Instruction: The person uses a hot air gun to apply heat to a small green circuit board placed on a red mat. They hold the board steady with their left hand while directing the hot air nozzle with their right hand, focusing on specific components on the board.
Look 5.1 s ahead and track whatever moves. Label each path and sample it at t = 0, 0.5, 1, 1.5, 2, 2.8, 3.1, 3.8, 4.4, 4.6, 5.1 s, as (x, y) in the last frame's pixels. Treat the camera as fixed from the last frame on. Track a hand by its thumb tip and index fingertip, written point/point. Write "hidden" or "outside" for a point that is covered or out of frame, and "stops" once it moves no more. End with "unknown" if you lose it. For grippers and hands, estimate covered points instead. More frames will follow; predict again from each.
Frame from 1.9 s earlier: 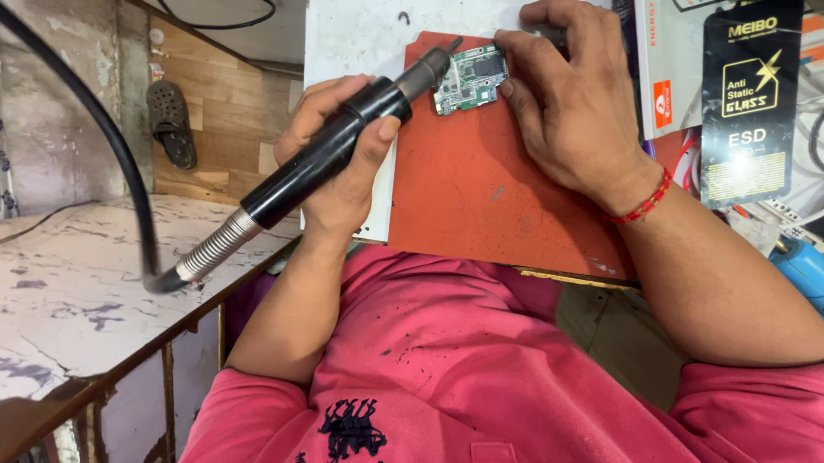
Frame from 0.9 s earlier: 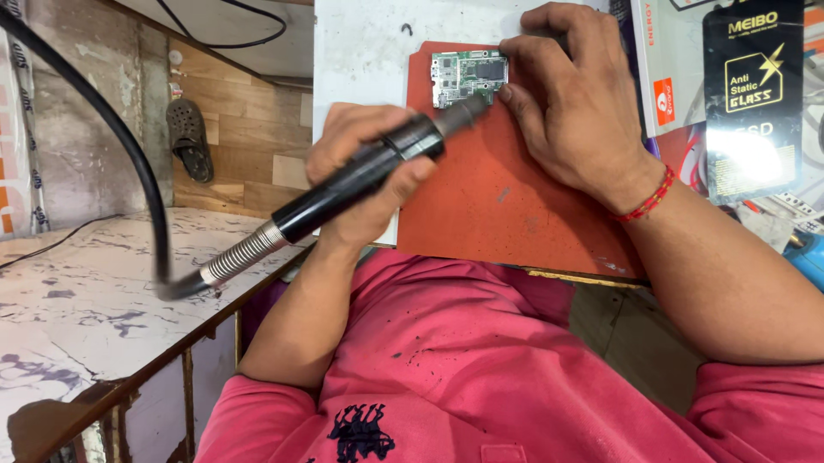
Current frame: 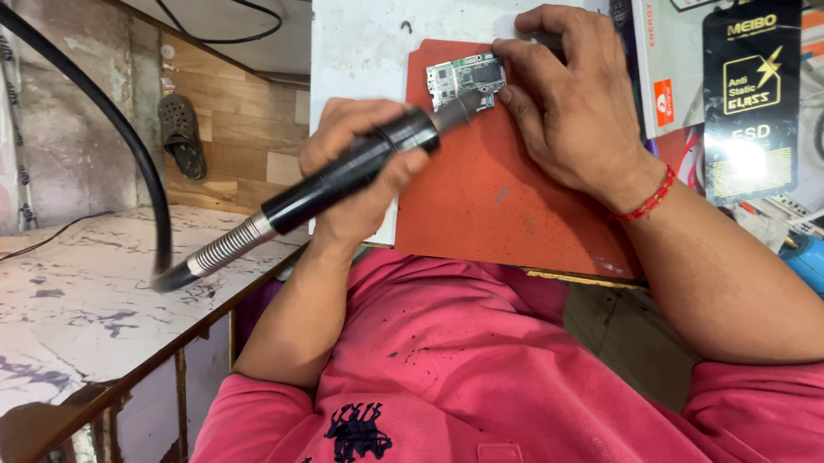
left hand: (421, 153)/(394, 112) (419, 157)/(396, 117) (427, 172)/(403, 126) (427, 162)/(403, 127) (417, 148)/(393, 116) (399, 129)/(374, 97) (414, 152)/(390, 114) (440, 166)/(411, 128) (411, 134)/(383, 103) (399, 123)/(368, 94) (414, 143)/(384, 108)

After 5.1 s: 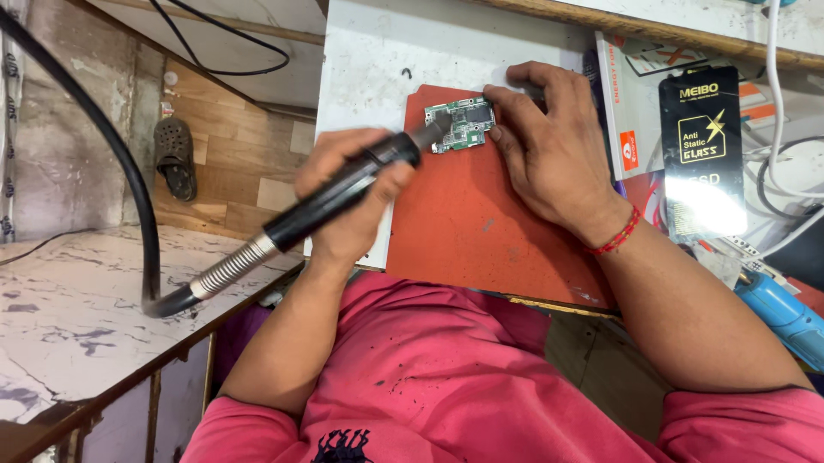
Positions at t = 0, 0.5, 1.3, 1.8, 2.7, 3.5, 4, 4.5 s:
black hot air gun: (327, 198) (335, 204) (338, 210) (327, 206) (349, 213) (326, 194) (327, 194) (328, 214)
left hand: (406, 173)/(379, 140) (418, 182)/(393, 144) (428, 193)/(403, 149) (407, 181)/(384, 145) (438, 201)/(416, 160) (397, 170)/(376, 135) (400, 165)/(376, 132) (409, 184)/(387, 155)
right hand: (495, 132)/(491, 92) (497, 131)/(492, 92) (494, 128)/(493, 94) (495, 134)/(489, 92) (498, 137)/(490, 94) (495, 131)/(489, 91) (497, 132)/(491, 93) (498, 158)/(494, 120)

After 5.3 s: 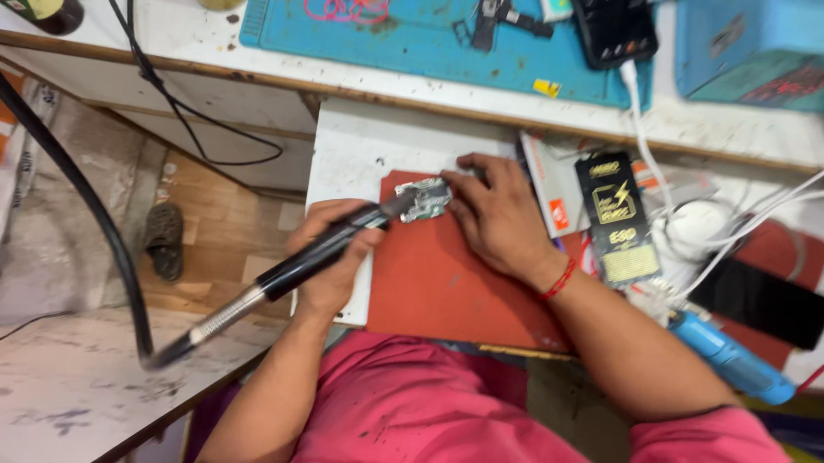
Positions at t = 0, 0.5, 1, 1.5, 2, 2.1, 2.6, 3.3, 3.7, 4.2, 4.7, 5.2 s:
left hand: (379, 234)/(360, 207) (380, 230)/(361, 200) (389, 232)/(371, 205) (394, 236)/(369, 203) (390, 234)/(370, 201) (385, 227)/(362, 198) (369, 216)/(348, 190) (382, 226)/(360, 197) (389, 229)/(366, 203) (373, 226)/(357, 198) (372, 216)/(353, 189) (373, 221)/(354, 196)

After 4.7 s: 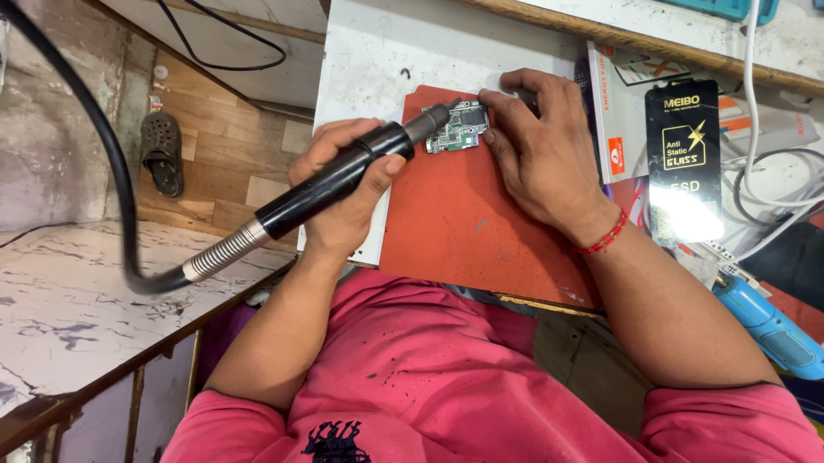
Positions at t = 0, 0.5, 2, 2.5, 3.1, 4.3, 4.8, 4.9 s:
black hot air gun: (322, 188) (322, 190) (334, 204) (335, 203) (324, 193) (324, 192) (327, 195) (338, 206)
left hand: (398, 161)/(377, 126) (400, 167)/(378, 135) (421, 184)/(397, 148) (422, 185)/(397, 146) (401, 171)/(377, 131) (403, 170)/(378, 132) (407, 176)/(380, 137) (423, 189)/(398, 147)

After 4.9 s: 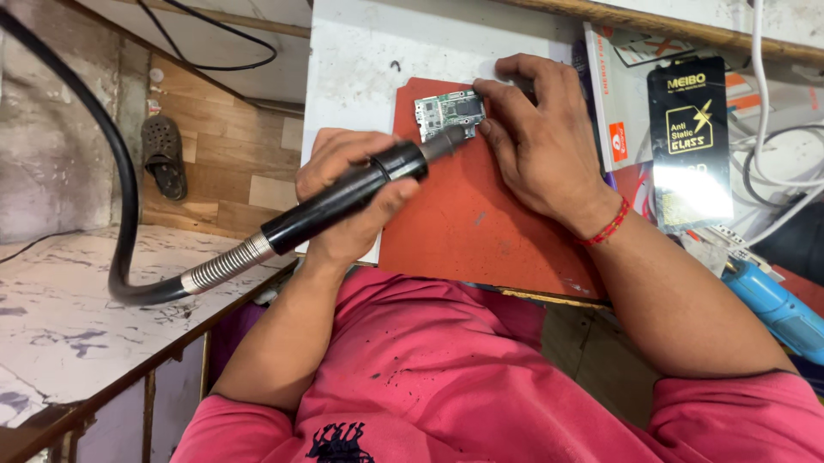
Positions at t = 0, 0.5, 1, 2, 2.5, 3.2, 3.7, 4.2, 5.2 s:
black hot air gun: (330, 206) (324, 200) (320, 191) (309, 187) (316, 192) (321, 196) (321, 194) (330, 202) (322, 197)
left hand: (417, 185)/(390, 143) (406, 173)/(374, 136) (398, 166)/(370, 129) (379, 153)/(356, 126) (397, 162)/(367, 130) (403, 165)/(377, 137) (407, 169)/(382, 137) (422, 188)/(397, 151) (413, 179)/(390, 146)

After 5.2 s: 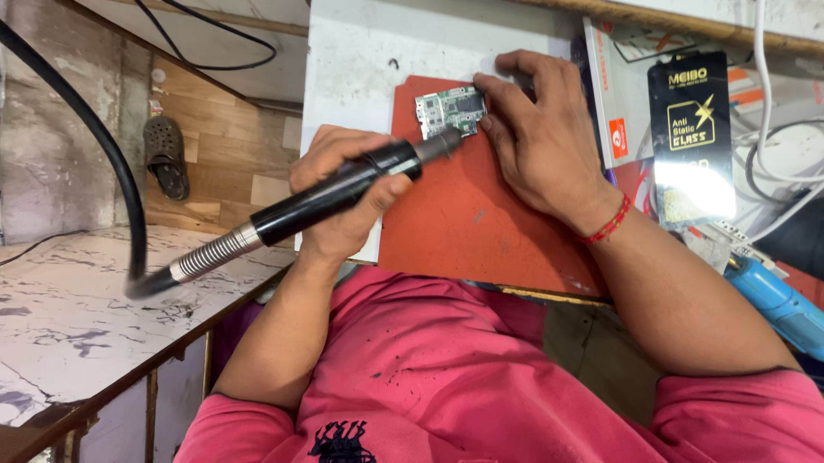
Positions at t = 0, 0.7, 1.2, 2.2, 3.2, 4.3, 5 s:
left hand: (412, 179)/(388, 146) (383, 157)/(358, 122) (410, 178)/(383, 139) (402, 171)/(376, 139) (394, 171)/(371, 135) (385, 176)/(362, 136) (396, 164)/(368, 131)

